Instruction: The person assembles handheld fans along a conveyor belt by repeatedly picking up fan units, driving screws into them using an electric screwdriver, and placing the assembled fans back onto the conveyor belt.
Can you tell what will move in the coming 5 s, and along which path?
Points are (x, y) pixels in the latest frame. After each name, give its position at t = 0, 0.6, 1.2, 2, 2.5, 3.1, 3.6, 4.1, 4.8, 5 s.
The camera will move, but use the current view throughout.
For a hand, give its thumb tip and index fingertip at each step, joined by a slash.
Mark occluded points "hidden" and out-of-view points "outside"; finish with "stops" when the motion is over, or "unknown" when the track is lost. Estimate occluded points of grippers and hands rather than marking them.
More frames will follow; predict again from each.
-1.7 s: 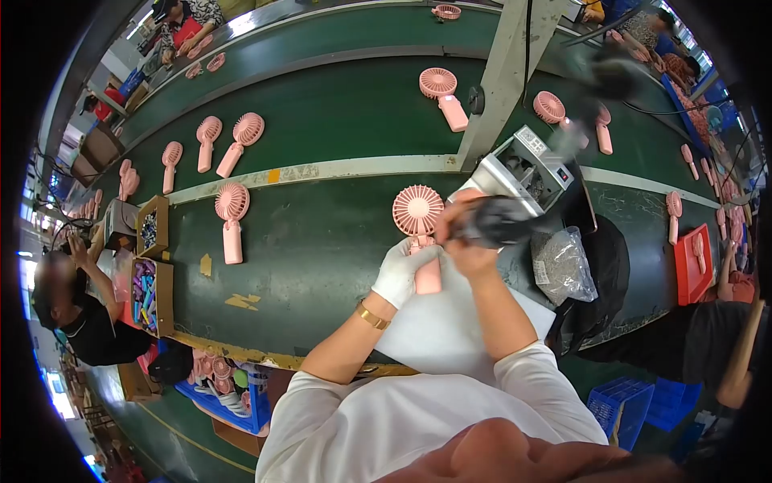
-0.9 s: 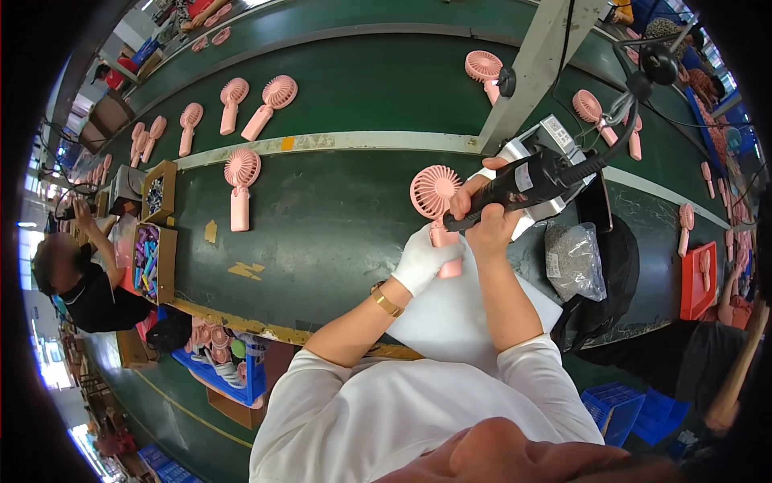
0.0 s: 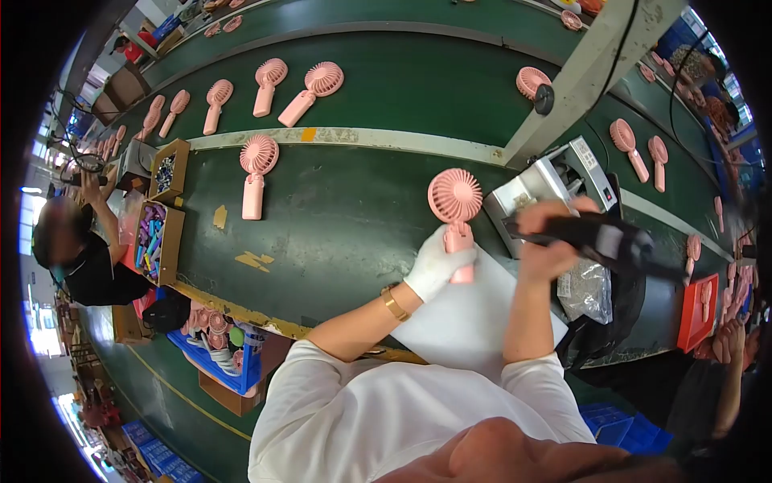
black electric screwdriver: (591, 238) (575, 212) (572, 203) (471, 237) (591, 203) (552, 213) (530, 213) (580, 211) (577, 198) (567, 199)
pink handheld fan: (457, 219) (557, 97) stops
pink handheld fan: (314, 91) (330, 82) (480, 224) (473, 222) (490, 225) (477, 227) (472, 227) (545, 106) stops
pink handheld fan: (268, 85) (268, 85) (268, 85) (268, 85) (268, 85) (268, 85) (268, 85) (268, 85) (506, 208) (502, 209)
left hand: (473, 246)/(467, 231) (331, 94)/(319, 89) (469, 242)/(470, 234) (450, 226)/(462, 220) (477, 259)/(472, 237) (480, 259)/(474, 244) (475, 255)/(469, 243) (428, 105)/(405, 98) (467, 238)/(466, 227) (470, 239)/(469, 230)
right hand: (561, 247)/(568, 192) (525, 212)/(564, 171) (552, 223)/(541, 174) (437, 251)/(469, 204) (543, 201)/(564, 178) (526, 238)/(518, 181) (500, 238)/(497, 191) (533, 214)/(562, 179) (552, 220)/(541, 171) (545, 224)/(533, 172)

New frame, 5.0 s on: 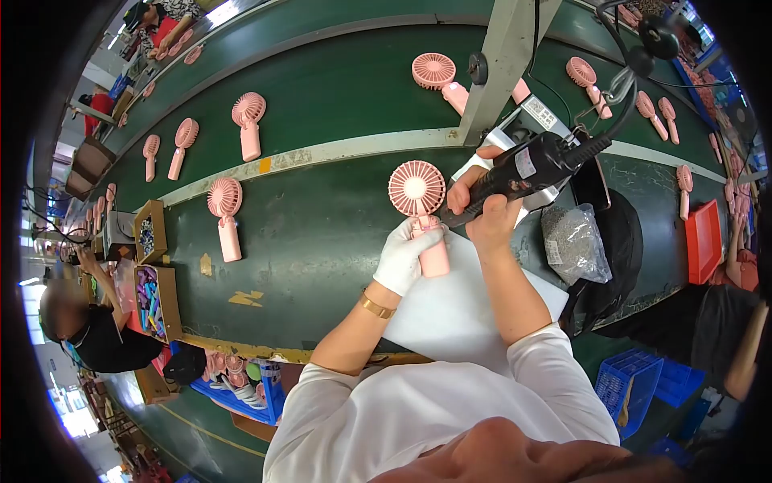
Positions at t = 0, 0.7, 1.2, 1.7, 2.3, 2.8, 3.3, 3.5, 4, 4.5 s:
black electric screwdriver: (521, 170) (446, 220) (545, 160) (509, 188) (489, 189) (530, 171) (538, 169) (539, 162) (524, 162) (416, 221)
pink handheld fan: (422, 214) (429, 215) (440, 217) (423, 221) (419, 223) (462, 69) stops
pink handheld fan: (249, 123) (249, 123) (249, 123) (249, 123) (249, 123) (313, 100) (431, 184) (436, 222) (439, 220) (463, 211)
left hand: (438, 231)/(435, 222) (431, 229)/(430, 214) (455, 248)/(445, 225) (455, 245)/(444, 237) (452, 243)/(442, 229) (330, 108)/(309, 111) (426, 213)/(430, 194) (445, 234)/(443, 222) (446, 232)/(444, 219) (440, 226)/(437, 213)
right hand: (497, 205)/(480, 149) (410, 250)/(420, 192) (499, 182)/(509, 145) (483, 224)/(468, 160) (466, 220)/(457, 172) (479, 190)/(504, 142) (491, 188)/(510, 146) (486, 184)/(501, 151) (502, 196)/(480, 149) (407, 248)/(421, 186)

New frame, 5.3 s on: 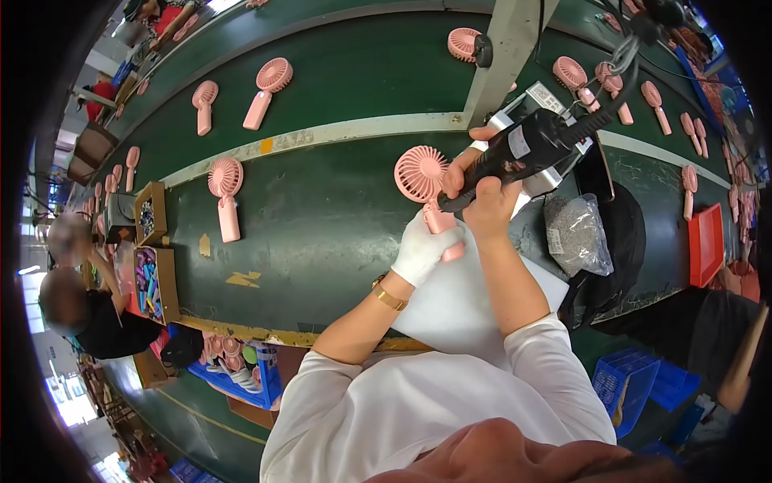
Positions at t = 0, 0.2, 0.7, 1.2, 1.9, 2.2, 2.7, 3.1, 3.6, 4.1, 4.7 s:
black electric screwdriver: (516, 151) (515, 161) (488, 169) (545, 162) (545, 153) (533, 148) (511, 147) (437, 201) (547, 150) (509, 163) (488, 170)
pink handheld fan: (431, 199) (426, 200) (411, 202) (443, 48) stops
pink handheld fan: (226, 194) (226, 194) (226, 194) (226, 194) (340, 175) (428, 201) (427, 201) (418, 205) (424, 202) stops
left hand: (460, 230)/(450, 213) (461, 228)/(450, 213) (459, 223)/(446, 211) (391, 120)/(355, 100) (365, 193)/(360, 182) (441, 219)/(439, 210) (439, 219)/(439, 210) (430, 216)/(430, 200) (452, 234)/(442, 212) (456, 235)/(445, 224) (455, 231)/(445, 219)
right hand: (489, 186)/(475, 130) (486, 195)/(470, 135) (465, 199)/(454, 155) (487, 165)/(519, 126) (498, 185)/(504, 132) (522, 181)/(490, 128) (495, 188)/(468, 136) (404, 243)/(413, 177) (498, 165)/(512, 129) (495, 202)/(465, 142) (471, 207)/(448, 157)

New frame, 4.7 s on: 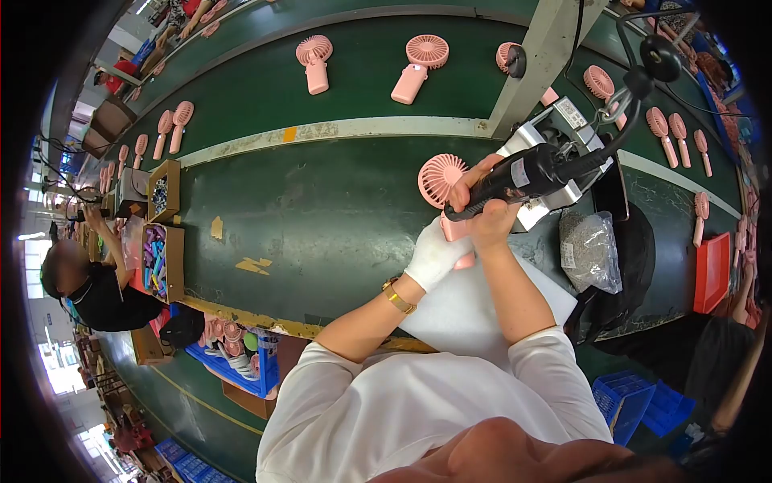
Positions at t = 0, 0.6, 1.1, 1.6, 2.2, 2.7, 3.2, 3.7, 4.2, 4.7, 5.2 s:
black electric screwdriver: (515, 179) (573, 184) (562, 174) (556, 160) (444, 204) (569, 187) (555, 163) (527, 174) (522, 177) (537, 171) (565, 181)
pink handheld fan: (451, 208) (480, 51) stops
pink handheld fan: (315, 62) (315, 62) (377, 40) (463, 197) (479, 200) (478, 203) (462, 206) (454, 206) (457, 205) (405, 58) (405, 58)
left hand: (473, 236)/(463, 224) (393, 76)/(361, 68) (380, 89)/(369, 75) (458, 223)/(457, 216) (451, 214)/(452, 202) (463, 231)/(459, 215) (472, 243)/(464, 222) (472, 240)/(461, 225) (472, 241)/(464, 224) (390, 115)/(353, 91) (293, 108)/(263, 102)
right hand: (497, 213)/(476, 162) (518, 196)/(547, 142) (525, 190)/(539, 137) (542, 194)/(515, 137) (429, 238)/(444, 173) (510, 189)/(539, 150) (537, 201)/(512, 143) (508, 212)/(489, 153) (497, 217)/(483, 162) (485, 191)/(528, 145) (507, 190)/(537, 144)

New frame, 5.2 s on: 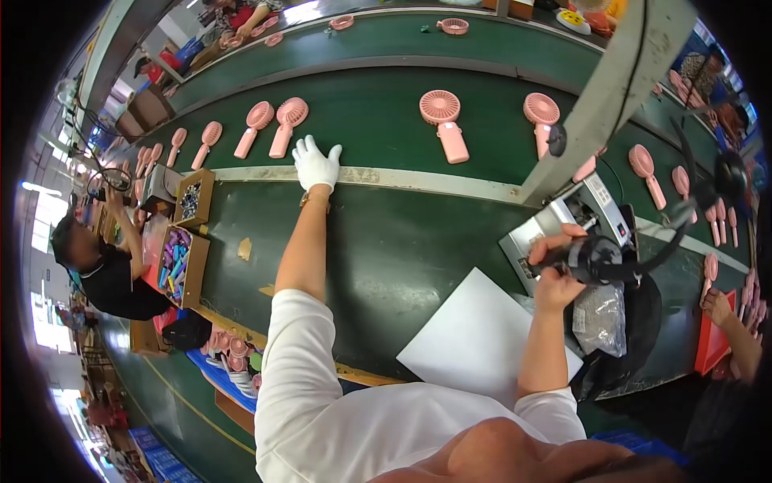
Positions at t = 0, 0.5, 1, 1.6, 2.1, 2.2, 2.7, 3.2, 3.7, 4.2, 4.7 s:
black electric screwdriver: (587, 260) (571, 264) (567, 240) (582, 240) (507, 255) (473, 272) (573, 263) (566, 240) (579, 247) (570, 254) (550, 252)
pink handheld fan: (288, 124) (307, 113) (587, 241) (515, 286) (511, 283) (518, 285) (530, 298) (528, 290) (504, 280) (485, 273) (480, 272)
left hand: (337, 147)/(309, 136) (302, 135)/(290, 137) (406, 185)/(412, 181) (489, 285)/(490, 277) (478, 275)/(483, 266) (474, 269)/(480, 259) (489, 291)/(488, 276) (493, 302)/(489, 275) (496, 302)/(488, 283) stops
right hand: (537, 266)/(566, 222) (518, 273)/(559, 223) (527, 261)/(559, 216) (567, 272)/(546, 218) (477, 286)/(494, 236) (457, 299)/(480, 245) (517, 270)/(559, 228) (524, 257)/(562, 220) (556, 284)/(542, 222) (550, 287)/(535, 227) (534, 283)/(519, 230)

